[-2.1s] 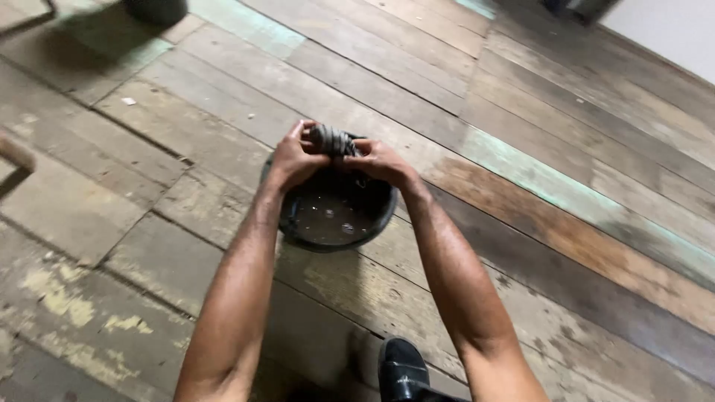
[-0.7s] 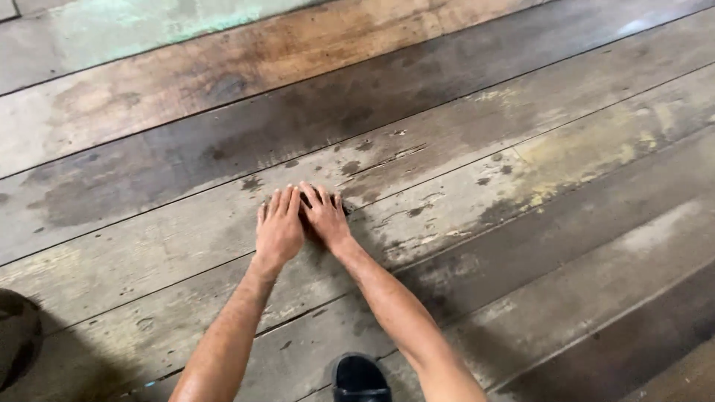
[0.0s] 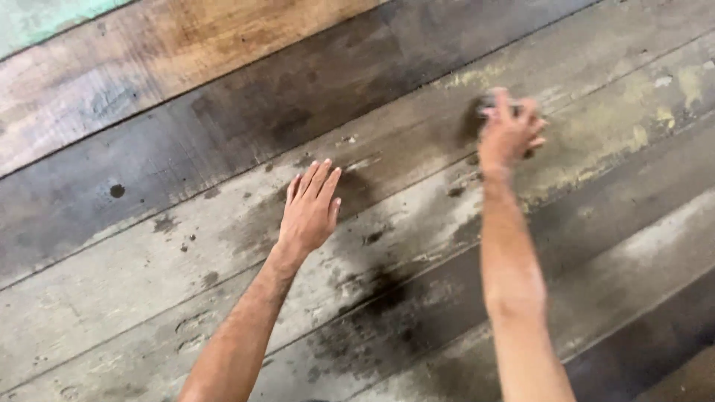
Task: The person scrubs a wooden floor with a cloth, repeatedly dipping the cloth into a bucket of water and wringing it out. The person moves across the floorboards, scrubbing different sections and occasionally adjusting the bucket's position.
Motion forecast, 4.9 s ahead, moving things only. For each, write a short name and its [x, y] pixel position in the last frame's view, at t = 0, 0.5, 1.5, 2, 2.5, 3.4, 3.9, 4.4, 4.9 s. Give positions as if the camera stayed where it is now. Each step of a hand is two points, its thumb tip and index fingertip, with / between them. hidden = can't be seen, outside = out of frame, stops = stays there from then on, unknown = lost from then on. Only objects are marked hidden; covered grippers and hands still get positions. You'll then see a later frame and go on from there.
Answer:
grey cleaning cloth: [503, 114] [400, 163] outside [243, 186] [239, 195] [354, 151] [263, 193] [150, 305] [398, 171]
left hand: [336, 202]/[339, 171] [315, 206]/[317, 178] outside [180, 262]/[159, 235] [141, 280]/[129, 256] [238, 246]/[234, 220] [169, 265]/[158, 241] [96, 359]/[77, 335] [263, 257]/[266, 235]
right hand: [494, 113]/[501, 92] [390, 161]/[399, 142] outside [251, 196]/[216, 186] [251, 213]/[219, 195] [366, 166]/[338, 146] [269, 211]/[241, 194] [187, 314]/[134, 328] [409, 181]/[382, 167]

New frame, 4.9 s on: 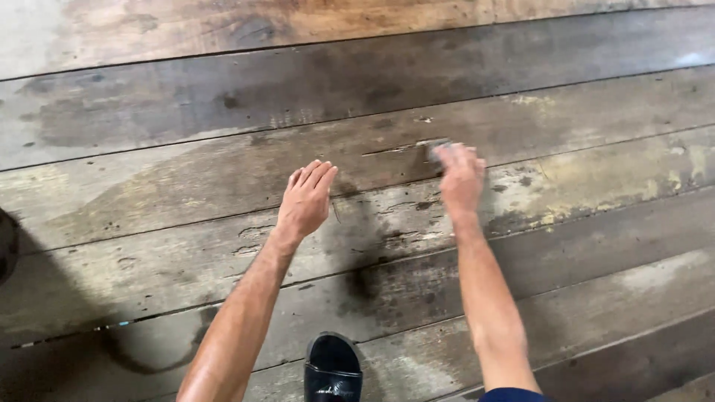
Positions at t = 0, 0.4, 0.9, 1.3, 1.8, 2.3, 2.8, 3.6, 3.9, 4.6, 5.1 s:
grey cleaning cloth: [448, 155] [333, 174] [96, 213] [216, 177] [282, 123] [62, 178] [291, 125] [226, 215] [347, 178] [371, 159] [152, 203]
left hand: [325, 190]/[335, 171] [227, 204]/[231, 181] [90, 285]/[73, 263] [169, 225]/[161, 197] [164, 186]/[155, 160] [59, 252]/[38, 223] [217, 188]/[216, 159] [184, 249]/[179, 221] [306, 214]/[313, 189] [298, 175]/[305, 154] [139, 258]/[129, 228]
right hand: [454, 167]/[436, 148] [331, 194]/[313, 175] [105, 236]/[65, 236] [238, 198]/[193, 187] [278, 138]/[267, 120] [70, 200]/[34, 198] [304, 146]/[272, 128] [232, 234]/[202, 225] [354, 197]/[330, 179] [357, 168]/[353, 149] [172, 229]/[131, 222]

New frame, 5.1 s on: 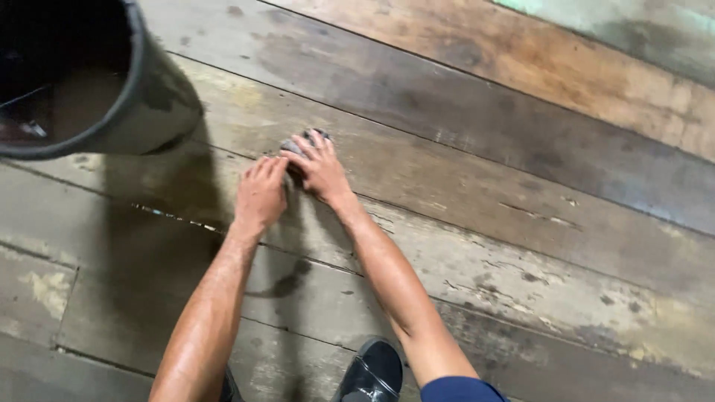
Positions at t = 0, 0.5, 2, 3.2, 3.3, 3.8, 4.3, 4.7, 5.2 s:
grey cleaning cloth: [304, 147] [515, 205] [611, 231] [577, 221] [564, 228] [425, 198] [601, 261] [582, 255] [448, 190]
left hand: [278, 187]/[286, 160] [393, 205]/[410, 189] [464, 214]/[483, 198] [457, 222]/[477, 211] [464, 229]/[485, 216] [387, 203]/[406, 188] [505, 263]/[534, 257] [491, 233]/[513, 222] [398, 195]/[416, 177]
right hand: [304, 176]/[283, 154] [510, 218]/[504, 197] [599, 234]/[619, 221] [564, 229]/[570, 210] [548, 229]/[552, 212] [409, 210]/[403, 200] [589, 268]/[593, 248] [562, 259]/[580, 242] [436, 206]/[428, 186]

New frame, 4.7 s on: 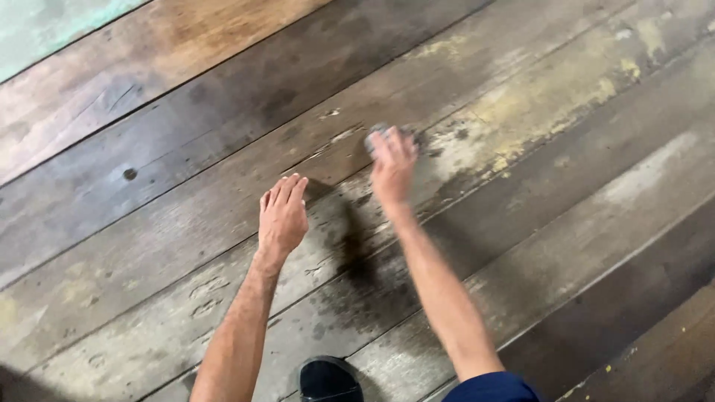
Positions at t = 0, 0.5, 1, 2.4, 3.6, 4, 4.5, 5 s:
grey cleaning cloth: [388, 142] [240, 206] [436, 113] outside outside outside outside outside
left hand: [300, 205]/[305, 180] [193, 260]/[188, 234] [346, 188]/[351, 162] outside outside outside outside outside
right hand: [381, 158]/[373, 136] [247, 225]/[218, 222] [435, 133]/[422, 110] outside outside outside outside outside

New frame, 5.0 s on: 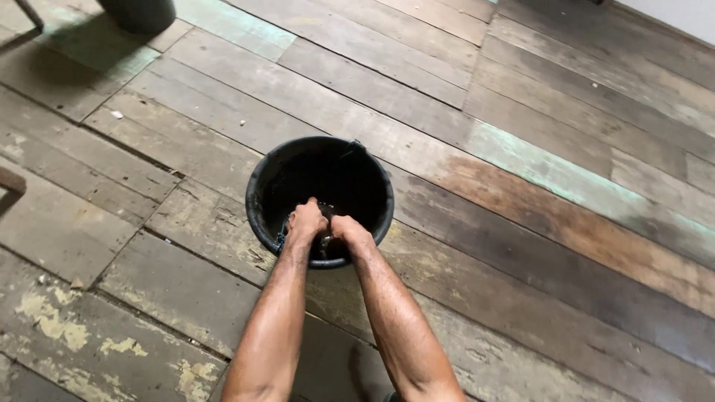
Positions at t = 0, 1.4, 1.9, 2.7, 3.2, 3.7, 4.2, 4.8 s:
grey cleaning cloth: [325, 220] [326, 224] [326, 226] [327, 229] [326, 225] [326, 221] [345, 200] [330, 181]
left hand: [317, 216]/[318, 206] [320, 216]/[317, 215] [315, 230]/[313, 228] [324, 235]/[321, 234] [326, 244]/[322, 241] [334, 233]/[326, 209] [341, 224]/[336, 203] [355, 194]/[332, 172]
right hand: [334, 236]/[329, 235] [326, 234]/[325, 216] [332, 240]/[328, 240] [336, 230]/[336, 232] [327, 242]/[324, 241] [321, 240]/[325, 221] [348, 200]/[343, 175] [324, 224]/[313, 197]

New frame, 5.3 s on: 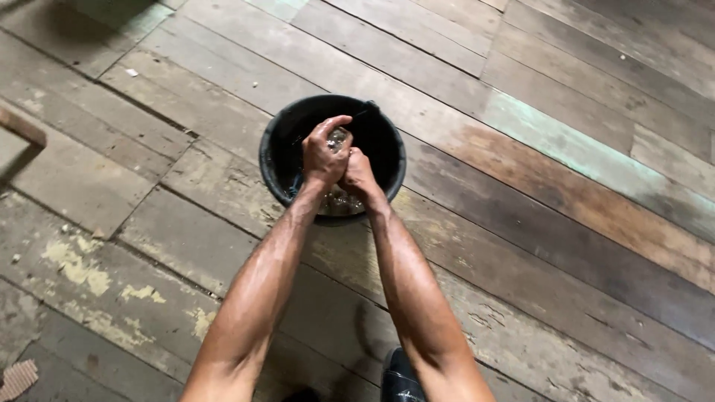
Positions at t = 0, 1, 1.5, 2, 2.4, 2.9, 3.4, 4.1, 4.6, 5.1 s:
grey cleaning cloth: [337, 141] [323, 137] [317, 137] [333, 155] [338, 150] hidden hidden [309, 140] [449, 154] [696, 360]
left hand: [351, 135]/[352, 118] [328, 119]/[333, 146] [315, 118]/[324, 137] [333, 122]/[333, 122] [340, 163]/[349, 144] [315, 164]/[314, 159] [322, 166]/[315, 170] [297, 152]/[296, 110] [440, 134]/[449, 99] [663, 333]/[656, 311]
right hand: [352, 182]/[348, 168] [329, 169]/[327, 175] [325, 172]/[325, 169] [321, 170]/[324, 152] [323, 186]/[317, 179] [325, 181]/[326, 171] [331, 177]/[331, 173] [318, 154]/[314, 118] [483, 159]/[465, 130] [710, 331]/[700, 329]

